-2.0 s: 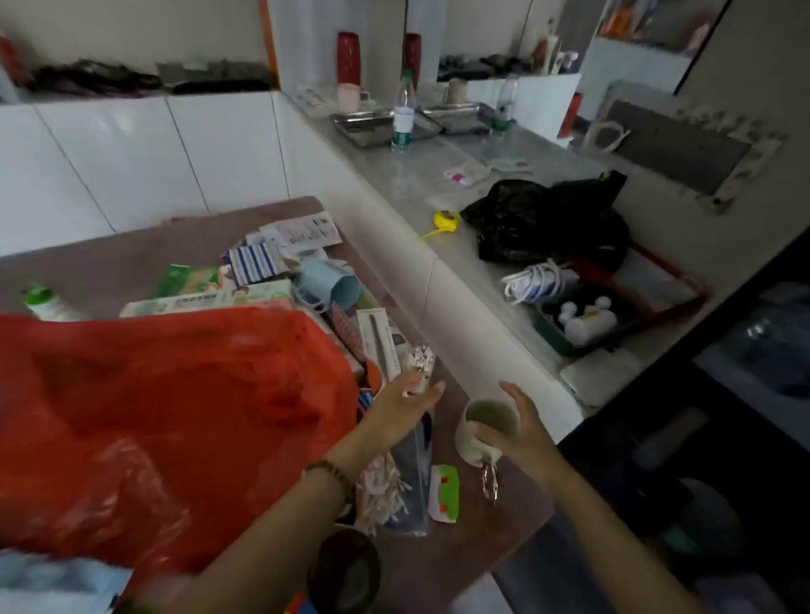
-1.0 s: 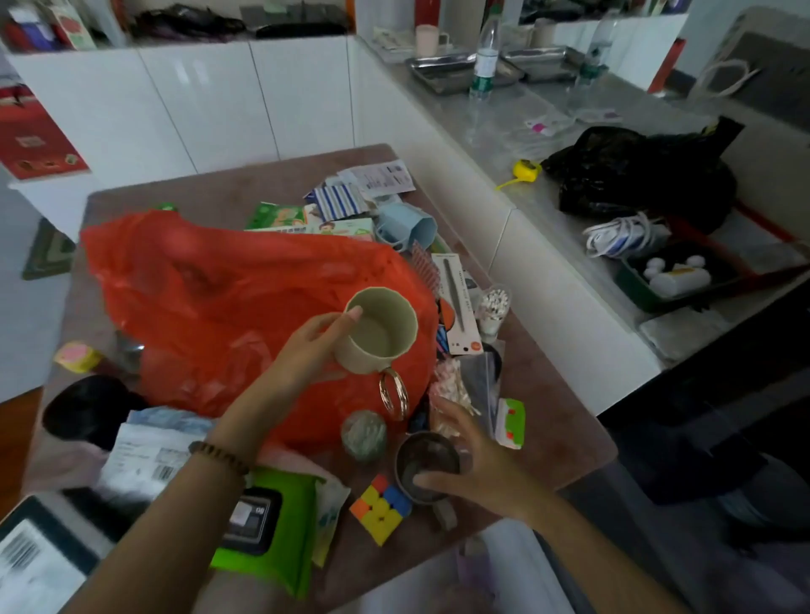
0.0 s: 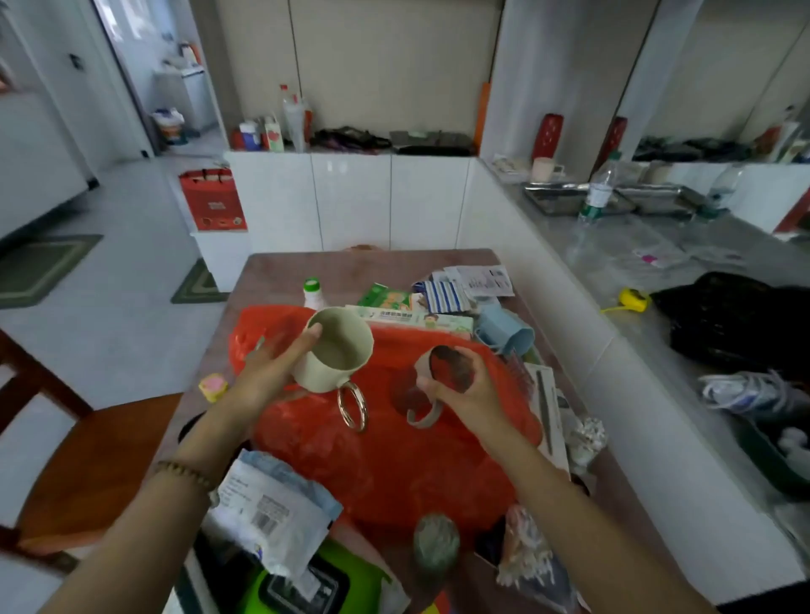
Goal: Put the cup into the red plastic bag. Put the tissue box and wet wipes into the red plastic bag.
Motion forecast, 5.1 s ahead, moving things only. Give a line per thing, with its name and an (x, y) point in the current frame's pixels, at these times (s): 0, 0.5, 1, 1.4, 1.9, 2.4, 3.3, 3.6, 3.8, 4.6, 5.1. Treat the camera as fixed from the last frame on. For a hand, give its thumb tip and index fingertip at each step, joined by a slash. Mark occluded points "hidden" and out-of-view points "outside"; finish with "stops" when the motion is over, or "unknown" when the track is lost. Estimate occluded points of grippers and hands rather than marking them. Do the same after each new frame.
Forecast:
cream mug with gold handle: (333, 351) (341, 354) (381, 367) (385, 419) stops
red plastic bag: (386, 424) (386, 424) (386, 424) (394, 418) (395, 430) (395, 430) (370, 431) (386, 426) (387, 419) (371, 434) (356, 462)
white and blue soft tissue pack: (272, 513) (272, 513) (272, 513) (272, 513) (272, 513) (263, 511) (404, 428) (480, 404) (467, 403) (334, 398) (338, 401)
dark green tissue box: (196, 585) (196, 585) (196, 585) (196, 585) (196, 585) outside (132, 565) (132, 565) (132, 565) (132, 565) (148, 608)
left hand: (322, 320)/(321, 324) (322, 324)/(325, 328) (302, 315)/(258, 274) (264, 357)/(267, 359) (206, 430)/(190, 420) (195, 533)/(126, 509) (277, 342)/(291, 343) (379, 341)/(374, 376) (365, 330)/(370, 361) (250, 398)/(244, 385) (130, 603)/(139, 596)
right hand: (420, 382)/(447, 349) (410, 367)/(414, 358) (397, 337)/(374, 356) (396, 375)/(395, 386) (313, 472)/(300, 471) (232, 563)/(280, 462) (412, 461)/(399, 389) (496, 437)/(476, 367) (482, 426)/(467, 368) (344, 422)/(336, 407) (172, 579)/(180, 551)

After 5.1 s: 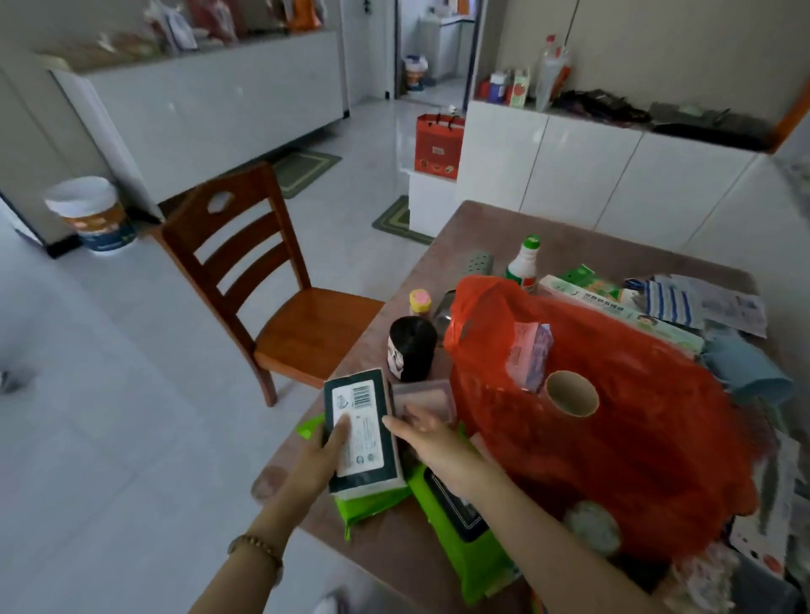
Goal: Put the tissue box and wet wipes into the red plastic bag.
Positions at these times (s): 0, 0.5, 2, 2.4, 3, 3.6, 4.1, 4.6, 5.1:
red plastic bag: (595, 411) (595, 411) (595, 411) (577, 383) (576, 390) stops
dark green tissue box: (362, 430) (474, 338) (580, 320) stops
green wet wipes pack: (466, 522) (466, 522) (474, 443) (607, 367) (524, 348) stops
green wet wipes pack: (361, 500) (361, 500) (361, 500) (361, 500) (361, 500) (356, 454) (551, 333) (599, 354) (599, 354)
yellow and white cartoon wipes pack: hidden hidden (492, 505) (492, 505) (492, 505) (492, 505) (492, 505) (492, 505) (471, 506)
left hand: (351, 421)/(352, 420) (429, 306)/(442, 280) (461, 419)/(455, 402) (520, 294)/(493, 291) (412, 344)/(390, 333) (357, 436)/(359, 441) (493, 308)/(495, 312) (460, 405)/(443, 383) (429, 434)/(424, 391)
right hand: (383, 421)/(386, 406) (485, 348)/(497, 302) (481, 436)/(486, 403) (616, 353)/(632, 328) (490, 401)/(485, 387) (364, 446)/(365, 449) (557, 330)/(559, 317) (558, 419)/(560, 412) (449, 509)/(480, 506)

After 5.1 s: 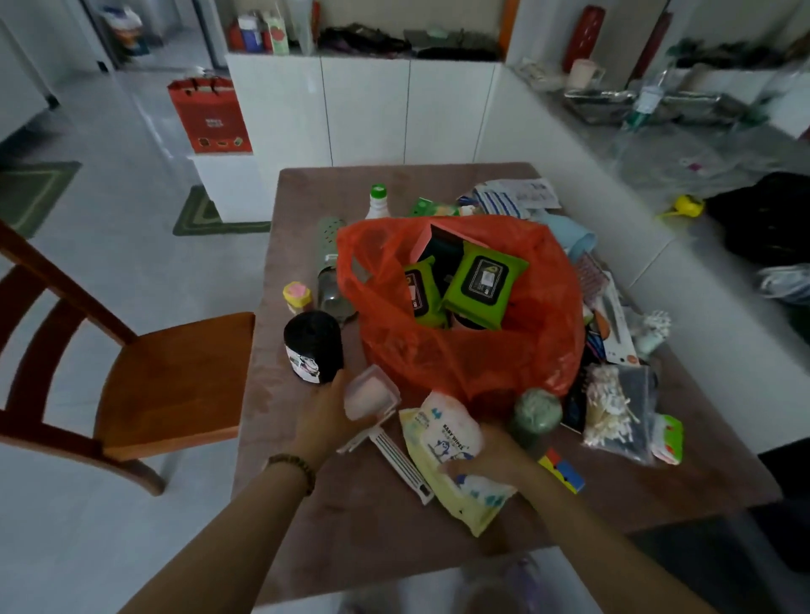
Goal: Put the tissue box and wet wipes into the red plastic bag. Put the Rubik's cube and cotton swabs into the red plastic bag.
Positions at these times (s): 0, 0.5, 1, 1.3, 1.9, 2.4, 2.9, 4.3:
red plastic bag: (462, 310) (462, 310) (462, 310) (462, 310) (458, 312) (450, 301) (450, 301) (522, 276)
yellow and white cartoon wipes pack: (453, 456) (479, 311) (442, 273) stops
lint roller with clear cover: (370, 403) (366, 406) (412, 390) (479, 314) (415, 255) (394, 253) stops
black roll with label: (313, 347) (313, 347) (313, 347) (313, 347) (313, 347) (313, 347) (325, 361) (523, 261)
left hand: (380, 417)/(352, 381) (379, 429)/(351, 376) (419, 410)/(402, 374) (471, 290)/(449, 267) (343, 204)/(363, 204) (292, 258)/(288, 260) (342, 369)/(310, 335) (540, 256)/(499, 230)
right hand: (436, 471)/(455, 450) (476, 302)/(480, 298) (440, 428)/(437, 403) (500, 357)/(488, 325) (434, 263)/(440, 248) (417, 298)/(413, 288) (426, 311)/(418, 306) (644, 265)/(636, 269)

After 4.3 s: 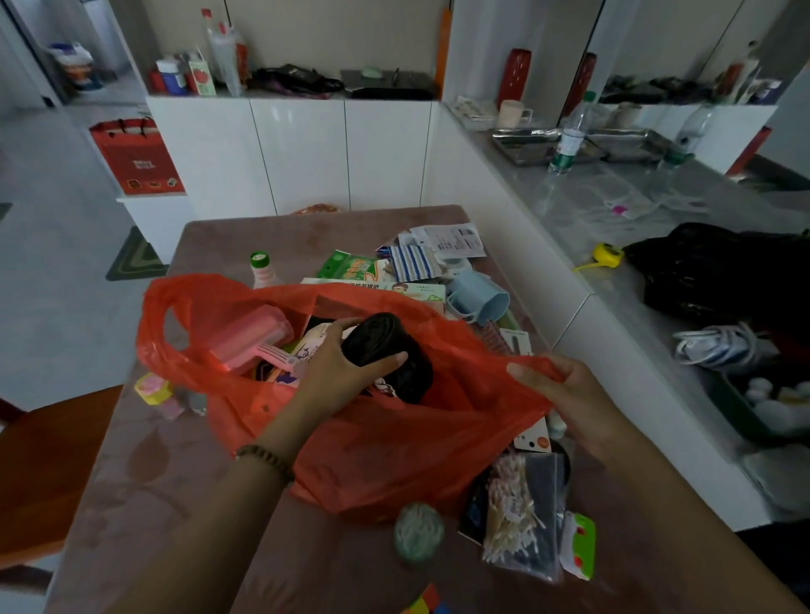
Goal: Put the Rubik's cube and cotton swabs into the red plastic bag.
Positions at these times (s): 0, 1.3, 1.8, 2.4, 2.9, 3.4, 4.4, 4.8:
red plastic bag: (354, 399) (283, 454) (283, 454) (283, 454) (370, 396) (361, 396) (362, 381) (367, 385)
black roll with label: (387, 357) (414, 417) stops
pale green cylindrical pack: (418, 533) (421, 535) (360, 541) (334, 354) (415, 385) (418, 376) stops
Rubik's cube: (427, 601) outside (458, 562) (439, 372) hidden hidden hidden hidden
clear jar of cotton swabs: (561, 409) (561, 409) (561, 409) hidden hidden hidden (578, 393) (572, 404)
left hand: (401, 354)/(366, 317) (423, 577)/(425, 501) (359, 587)/(372, 505) (340, 359)/(323, 323) (427, 378)/(408, 354) (426, 344)/(411, 335) (506, 348)/(478, 329) (575, 372)/(565, 380)
right hand: (517, 364)/(510, 368) outside/(428, 604) outside/(441, 533) (426, 373)/(440, 347) (465, 331)/(471, 302) (484, 376)/(468, 367) (570, 392)/(588, 374) (562, 399)/(575, 384)

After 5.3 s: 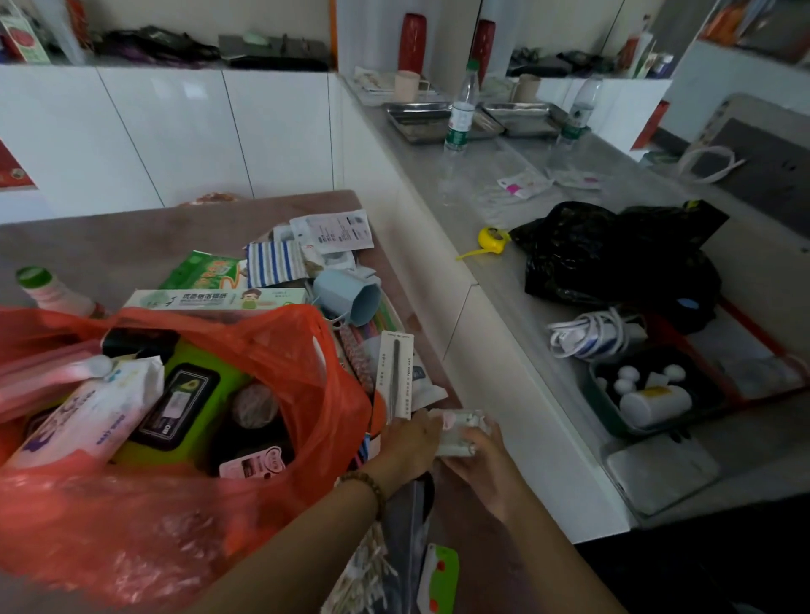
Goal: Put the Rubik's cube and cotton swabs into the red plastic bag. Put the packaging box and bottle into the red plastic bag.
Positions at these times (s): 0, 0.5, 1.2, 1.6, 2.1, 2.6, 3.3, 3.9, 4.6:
red plastic bag: (177, 449) (177, 449) (97, 474) (88, 473) (88, 473) (88, 473) (146, 454) (133, 460) (133, 460)
clear jar of cotton swabs: (458, 433) (354, 376) (234, 510) (189, 534) (189, 534) (189, 534) hidden hidden hidden
bag of cotton swabs bunched with black packets: (380, 557) (380, 557) (380, 557) (380, 557) (348, 577) (346, 541) (157, 481) (110, 532) (110, 532)
small green and white box: (438, 580) (438, 580) (438, 580) (438, 580) (438, 580) (438, 580) (438, 580) (438, 580) (435, 442)
long white packaging box: (394, 380) (394, 380) (394, 380) (394, 380) (394, 380) (394, 380) (394, 380) (394, 380) (393, 404)
yellow striped packet: hidden hidden hidden hidden hidden hidden (318, 545) (355, 519) (387, 498)
left hand: (437, 418)/(431, 416) (224, 374)/(253, 346) (101, 553)/(141, 526) (240, 548)/(251, 479) outside/(326, 537) (292, 592)/(306, 480) (75, 594)/(92, 542) (365, 573)/(380, 549) (386, 414)/(385, 412)
right hand: (456, 426)/(461, 410) (413, 337)/(351, 322) (230, 430)/(240, 430) (376, 522)/(394, 504) (338, 566)/(388, 546) (325, 579)/(344, 536) (173, 507)/(191, 478) (401, 520)/(430, 503) (425, 434)/(423, 439)

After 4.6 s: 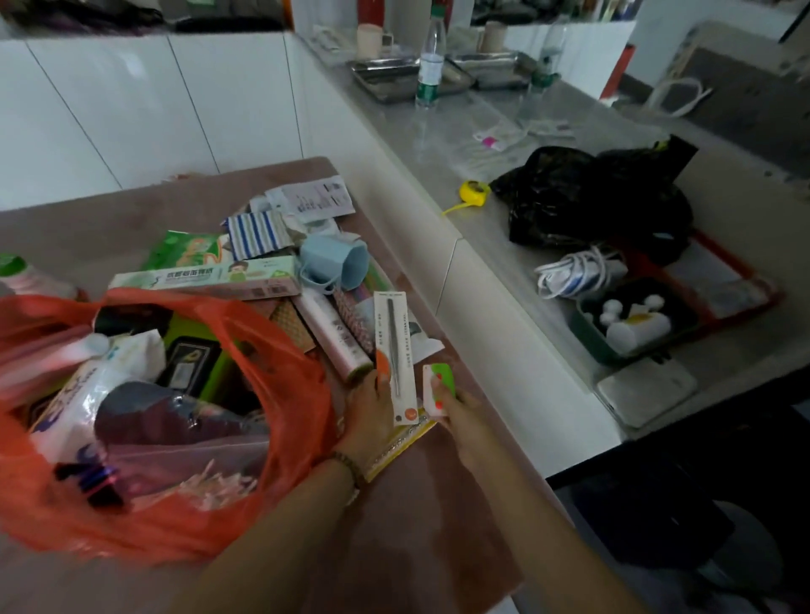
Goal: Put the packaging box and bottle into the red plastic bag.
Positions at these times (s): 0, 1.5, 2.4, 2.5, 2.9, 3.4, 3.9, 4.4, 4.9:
red plastic bag: (158, 424) (158, 424) (168, 431) (166, 428) (129, 420) (97, 448) (161, 460) (190, 422) (190, 422)
small green and white box: (438, 389) (66, 302) hidden hidden hidden hidden hidden hidden hidden
long white packaging box: (395, 357) outside hidden hidden hidden hidden hidden hidden hidden
yellow striped packet: (397, 443) outside outside outside outside hidden hidden hidden hidden
left hand: (389, 367)/(386, 367) outside outside outside outside unknown
right hand: (428, 382)/(426, 389) (76, 290)/(111, 251) (164, 463)/(220, 408) (161, 447)/(201, 436) outside outside outside outside outside

